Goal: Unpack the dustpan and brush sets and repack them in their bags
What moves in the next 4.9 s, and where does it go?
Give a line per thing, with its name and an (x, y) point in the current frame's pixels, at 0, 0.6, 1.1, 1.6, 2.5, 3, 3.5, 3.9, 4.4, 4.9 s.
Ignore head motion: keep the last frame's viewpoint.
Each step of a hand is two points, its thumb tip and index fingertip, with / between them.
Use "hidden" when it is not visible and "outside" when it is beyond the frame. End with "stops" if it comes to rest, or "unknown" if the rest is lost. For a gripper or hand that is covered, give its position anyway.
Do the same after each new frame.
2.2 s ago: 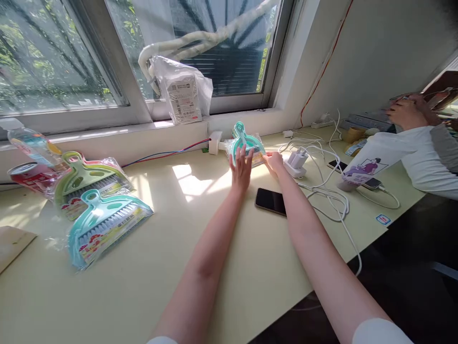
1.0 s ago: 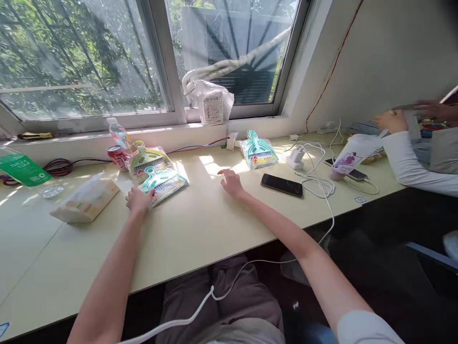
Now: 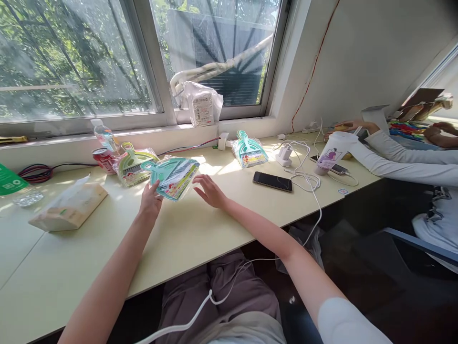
teal dustpan: (173, 176) (189, 181) (200, 174) (196, 176) (192, 194) (191, 194) (190, 195) (195, 201) (172, 200) (174, 202)
teal hand brush: (173, 174) (188, 180) (200, 173) (196, 175) (190, 192) (190, 193) (189, 191) (196, 195) (222, 189) (220, 193)
clear plastic bag: (174, 178) (186, 180) (105, 180) (90, 195) stops
colorful label card: (181, 181) (200, 188) (208, 180) (204, 182) (251, 171) (265, 180) stops
left hand: (161, 181)/(157, 177) (170, 182)/(177, 183) (99, 196)/(107, 190) unknown
right hand: (195, 188)/(191, 187) (201, 182)/(206, 176) (211, 175)/(213, 171) (207, 175)/(209, 172) (257, 166)/(243, 165) (241, 167)/(233, 170) (193, 185)/(199, 186) (205, 177)/(204, 189) (223, 174)/(227, 182) (216, 186)/(222, 185)

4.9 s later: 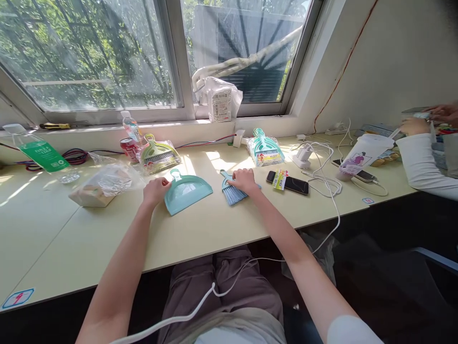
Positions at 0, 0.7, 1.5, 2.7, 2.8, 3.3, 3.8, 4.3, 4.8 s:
teal dustpan: (187, 192) (224, 187) (222, 188) (203, 178) (195, 174) (191, 174) (201, 181) (200, 180) (199, 174)
teal hand brush: (231, 188) (223, 186) (221, 187) (203, 177) (194, 173) (190, 173) (200, 180) (199, 177) (199, 171)
colorful label card: (280, 180) (280, 180) (280, 180) (280, 180) (280, 180) (271, 167) (232, 159) (201, 191) (201, 182)
left hand: (171, 184)/(169, 187) (203, 192)/(206, 187) (197, 190)/(204, 189) (196, 182)/(196, 178) (189, 179)/(188, 175) (186, 180)/(184, 175) (191, 181)/(194, 178) (194, 185)/(196, 180) (193, 184)/(193, 174)
right hand: (228, 181)/(234, 181) (220, 183)/(222, 182) (212, 187)/(213, 186) (240, 167)/(240, 166) (256, 168)/(259, 163) (266, 176)/(264, 170) (239, 161)/(233, 158) (208, 191)/(201, 191) (213, 187)/(201, 184)

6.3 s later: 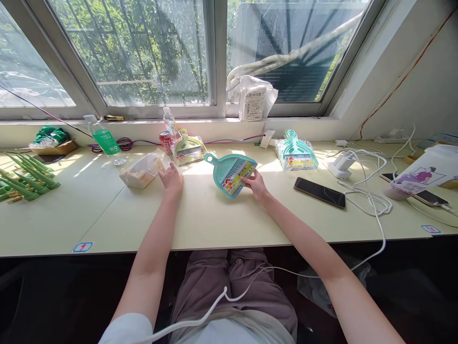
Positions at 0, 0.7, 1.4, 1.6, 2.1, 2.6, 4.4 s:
teal dustpan: (233, 173) (232, 180) (233, 181) (228, 182) (229, 178) (230, 169) (230, 164)
teal hand brush: (233, 171) (232, 179) (233, 180) (227, 180) (228, 176) (230, 167) (230, 162)
clear plastic bag: (156, 165) (190, 166) (189, 166) (196, 162) (219, 167) (229, 164) (232, 164)
left hand: (182, 170)/(177, 164) (198, 175)/(202, 173) (195, 174)/(196, 175) (198, 170)/(200, 171) (215, 173)/(216, 171) (208, 163)/(201, 159) (214, 165)/(228, 166)
right hand: (239, 177)/(245, 170) (240, 181)/(243, 174) (241, 182)/(243, 174) (235, 182)/(239, 173) (234, 180)/(236, 177) (236, 176)/(239, 174) (238, 174)/(238, 170)

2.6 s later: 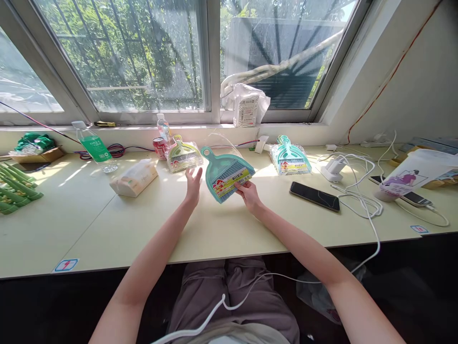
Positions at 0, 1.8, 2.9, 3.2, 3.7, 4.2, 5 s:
clear plastic bag: (225, 170) (228, 170) (236, 174) (227, 174) (222, 177) (229, 176) (233, 173)
colorful label card: (232, 182) (232, 179) (239, 179) (229, 178) (222, 183) (231, 182) (233, 178)
left hand: (204, 169)/(197, 165) (210, 172)/(225, 172) (230, 186)/(224, 180) (218, 183)/(213, 175) (211, 185)/(214, 179) (221, 189)/(222, 182) (224, 188)/(206, 165)
right hand: (232, 182)/(235, 180) (235, 180)/(235, 176) (239, 178)/(241, 178) (242, 176)/(240, 180) (240, 180)/(237, 180) (245, 175)/(245, 174) (248, 178)/(250, 173)

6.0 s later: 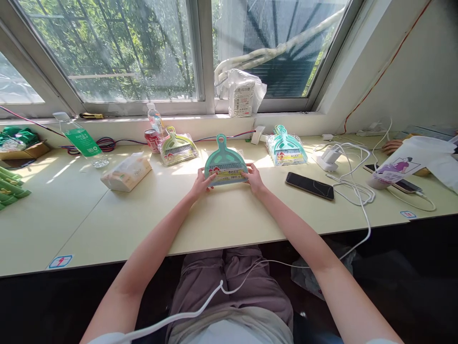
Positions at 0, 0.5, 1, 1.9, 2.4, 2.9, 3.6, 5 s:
teal dustpan: (225, 164) (221, 168) (232, 167) (244, 149) (251, 149) stops
teal hand brush: (225, 162) (221, 166) (232, 165) (244, 148) (251, 149) stops
clear plastic bag: (225, 166) (221, 169) (232, 169) (243, 151) (252, 151) stops
colorful label card: (227, 174) (222, 176) (232, 173) (241, 154) (252, 156) stops
lime green dustpan: (177, 148) (177, 148) (177, 148) (182, 153) (198, 158) (218, 157) (215, 158) (220, 174)
green brush with gray bristles: (177, 147) (177, 147) (177, 147) (182, 152) (198, 157) (218, 157) (214, 157) (219, 173)
clear plastic bag: (179, 150) (179, 150) (179, 150) (183, 154) (199, 161) (218, 160) (215, 161) (180, 176)
colorful label card: (180, 156) (180, 156) (180, 156) (187, 160) (201, 165) (222, 169) (221, 168) (231, 178)
left hand: (215, 175)/(209, 171) (212, 176)/(207, 173) (207, 174)/(207, 172) (171, 161)/(165, 161) (190, 165)/(191, 164) (209, 173)/(205, 165) (208, 172)/(203, 164) (183, 161)/(185, 165)
right hand: (239, 171)/(244, 168) (234, 174)/(238, 167) (243, 172)/(248, 165) (253, 156)/(252, 145) (220, 182)/(211, 173) (221, 183)/(214, 178) (229, 169)/(228, 169) (233, 173)/(232, 164)

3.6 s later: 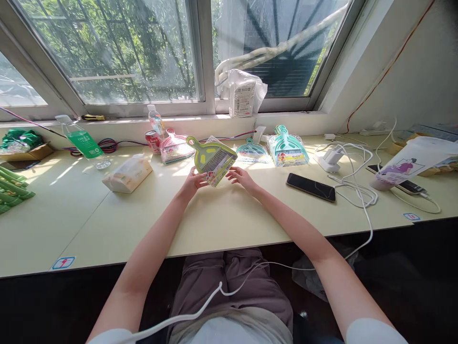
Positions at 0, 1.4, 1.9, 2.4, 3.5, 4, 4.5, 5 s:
lime green dustpan: (215, 161) (220, 177) (229, 163) (221, 182) (232, 192) (212, 192) (217, 196) (227, 183)
green brush with gray bristles: (214, 160) (219, 176) (228, 161) (218, 180) (231, 187) (252, 185) (258, 188) (241, 183)
clear plastic bag: (215, 163) (180, 178) (147, 167) (152, 173) stops
colorful label card: (221, 170) (231, 180) (237, 171) (279, 162) (314, 182) stops
left hand: (208, 174)/(203, 166) (183, 163)/(185, 166) (174, 159)/(168, 153) (209, 172)/(211, 174) (217, 173)/(222, 171) (198, 174)/(198, 180) (205, 179)/(198, 187) (221, 187)/(219, 193)
right hand: (229, 170)/(229, 170) (233, 175)/(232, 166) (239, 167)/(241, 162) (273, 159)/(260, 159) (234, 168)/(235, 179) (250, 175)/(254, 178) (253, 180)/(257, 180) (238, 177)/(241, 176)

